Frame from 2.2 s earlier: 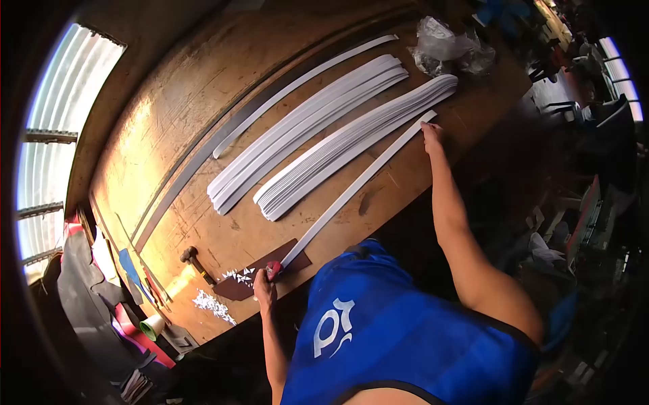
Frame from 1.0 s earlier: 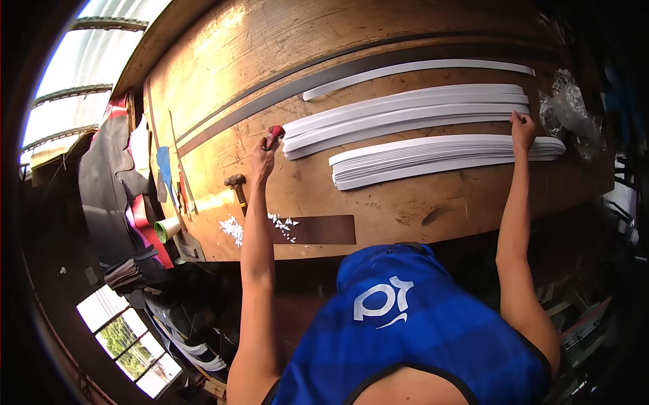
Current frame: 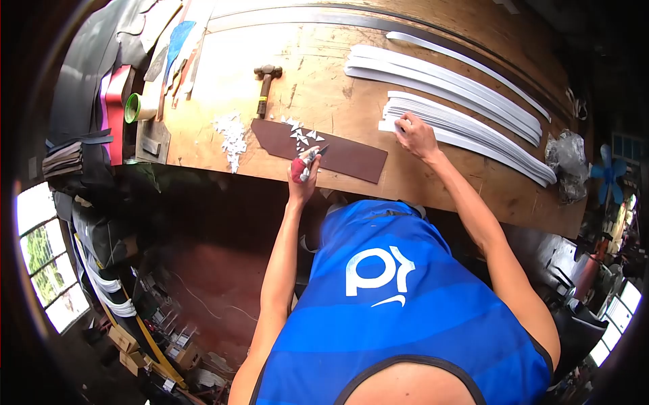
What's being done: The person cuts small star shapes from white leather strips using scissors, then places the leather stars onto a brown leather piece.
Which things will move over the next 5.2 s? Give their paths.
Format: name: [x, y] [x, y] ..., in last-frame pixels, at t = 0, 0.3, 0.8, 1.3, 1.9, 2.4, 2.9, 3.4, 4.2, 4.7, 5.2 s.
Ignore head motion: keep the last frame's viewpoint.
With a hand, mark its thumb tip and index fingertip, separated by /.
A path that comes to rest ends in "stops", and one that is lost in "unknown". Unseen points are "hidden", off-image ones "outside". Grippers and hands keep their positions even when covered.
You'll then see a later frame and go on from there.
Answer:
red-handled cutting knife: [305, 163] [305, 183] [304, 184] [311, 188] [322, 192] [321, 193] [321, 193] [324, 195] [322, 195] [320, 193] [303, 184]
long white leather strip: [472, 146] [438, 165] [426, 165] [423, 163] stops
small dark metal template: hidden [362, 160] [347, 162] [339, 161] [335, 162] stops
left hand: [319, 157]/[317, 150] [316, 178]/[316, 169] [314, 176]/[312, 165] [319, 176]/[315, 163] [327, 178]/[323, 166] [328, 178]/[324, 166] [329, 180]/[325, 166] [330, 183]/[326, 168] [330, 183]/[326, 169] [329, 184]/[325, 167] [317, 176]/[320, 162]
right hand: [395, 132]/[399, 126] [356, 165]/[357, 158] [346, 165]/[343, 153] [346, 167]/[342, 160] [342, 165]/[339, 162] [341, 166]/[339, 165] [340, 167]/[337, 165] [353, 167]/[346, 161] [352, 167]/[349, 164] [349, 166]/[347, 164] [340, 166]/[338, 163]

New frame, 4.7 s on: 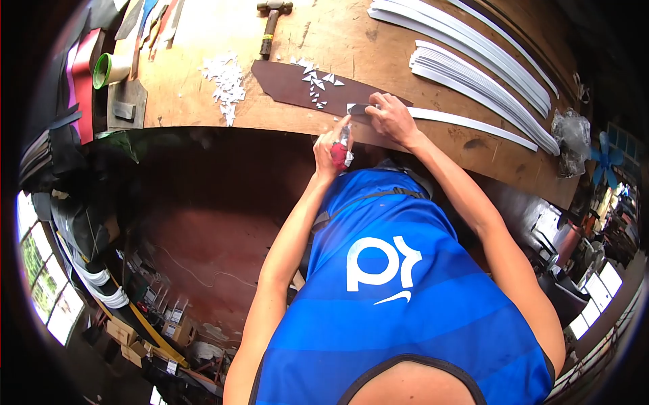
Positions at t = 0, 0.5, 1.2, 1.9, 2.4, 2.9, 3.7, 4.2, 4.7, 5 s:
red-handled cutting knife: [341, 145] [321, 135] [322, 125] [327, 123] [329, 123] [321, 127] [309, 120] [320, 128] [315, 124] [319, 137]
left hand: [350, 135]/[348, 116] [338, 126]/[343, 110] [335, 124]/[346, 109] [339, 122]/[351, 108] [335, 125]/[349, 106] [333, 128]/[346, 110] [326, 121]/[333, 113] [335, 124]/[341, 111] [328, 124]/[334, 114] [332, 124]/[333, 113]
right hand: [373, 116]/[372, 113] [363, 115]/[360, 111] stops

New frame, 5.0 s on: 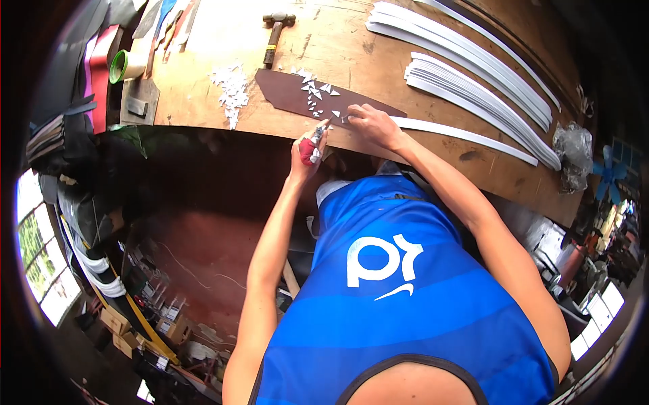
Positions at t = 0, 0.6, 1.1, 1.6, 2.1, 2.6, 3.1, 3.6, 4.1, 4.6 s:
red-handled cutting knife: [312, 143] [348, 155] [347, 149] [348, 153] [318, 150] [295, 136] [317, 127] [375, 118] [378, 117] [373, 26]
long white leather strip: [449, 131] [450, 130] [449, 129] [447, 130] [444, 135] [449, 133] [453, 134] [474, 138] [482, 137] [507, 99]
small dark metal template: hidden hidden hidden hidden hidden [385, 122] [390, 124] [431, 142] [463, 158] hidden
left hand: [325, 131]/[327, 121] [349, 139]/[341, 129] [352, 138]/[348, 131] [350, 141]/[344, 133] [327, 139]/[323, 126] [303, 134]/[305, 115] [328, 117]/[325, 105] [367, 122]/[374, 105] [381, 124]/[381, 118] [376, 34]/[370, 30]
right hand: [360, 126]/[353, 121] [362, 128]/[353, 123] [359, 129]/[353, 125] [360, 128]/[353, 124] [364, 117]/[353, 105] [383, 126]/[383, 117] [392, 126]/[389, 119] [422, 127]/[421, 125] [469, 137]/[462, 138] [558, 140]/[554, 142]

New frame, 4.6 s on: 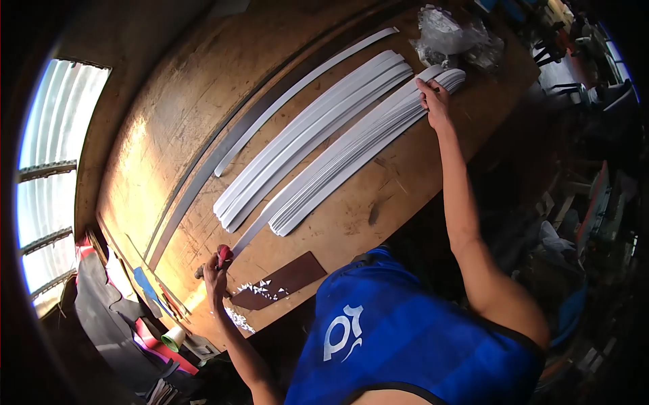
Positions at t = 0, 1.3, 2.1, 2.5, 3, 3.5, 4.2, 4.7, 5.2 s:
red-handled cutting knife: [223, 255] [202, 218] [286, 317] [287, 318] [285, 310] [277, 318] [290, 318] [294, 319] [298, 318]
long white leather strip: [330, 155] [290, 147] hidden hidden hidden hidden hidden hidden hidden
long white leather strip: hidden hidden hidden hidden hidden hidden [333, 228] [334, 243] [328, 249]
small dark metal template: hidden hidden hidden hidden hidden hidden [294, 258] [292, 271] [291, 282]
left hand: [229, 260]/[226, 256] [206, 221]/[204, 223] [289, 307]/[284, 302] [290, 309]/[284, 305] [287, 302]/[283, 297] [276, 307]/[270, 303] [289, 310]/[278, 306] [295, 311]/[286, 305] [295, 309]/[283, 305]
right hand: [417, 79]/[418, 85] [329, 174]/[335, 173] [322, 275]/[294, 257] [321, 275]/[294, 257] [323, 274]/[294, 257] [311, 272]/[294, 258] [296, 264]/[289, 259] [301, 283]/[294, 279] [296, 283]/[285, 280]

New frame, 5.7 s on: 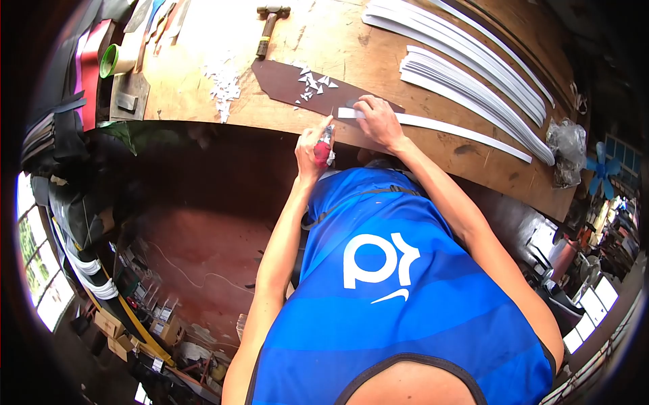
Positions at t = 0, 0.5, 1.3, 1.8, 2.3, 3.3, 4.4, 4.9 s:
red-handled cutting knife: [323, 145] [326, 146] [330, 144] [332, 144] [330, 145] [335, 146] [325, 143] [311, 127]

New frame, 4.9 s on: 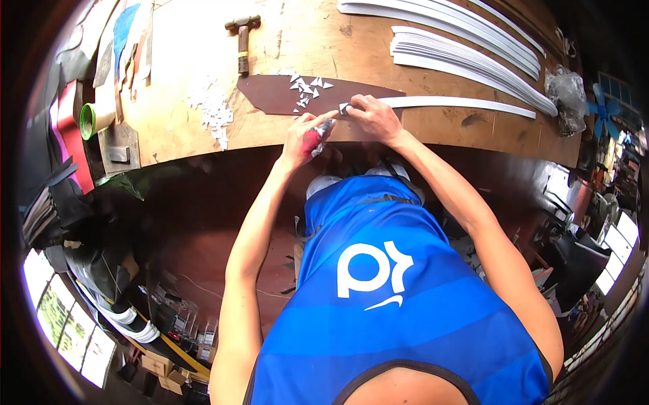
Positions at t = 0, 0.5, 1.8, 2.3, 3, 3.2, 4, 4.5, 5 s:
red-handled cutting knife: [316, 135] [317, 131] [322, 128] [319, 132] [306, 119] [297, 135] [358, 149] stops
left hand: [331, 127]/[335, 113] [331, 128]/[339, 113] [329, 127]/[338, 112] [324, 137]/[334, 114] [322, 114]/[325, 103] [309, 118]/[306, 107] [357, 133]/[347, 126] stops

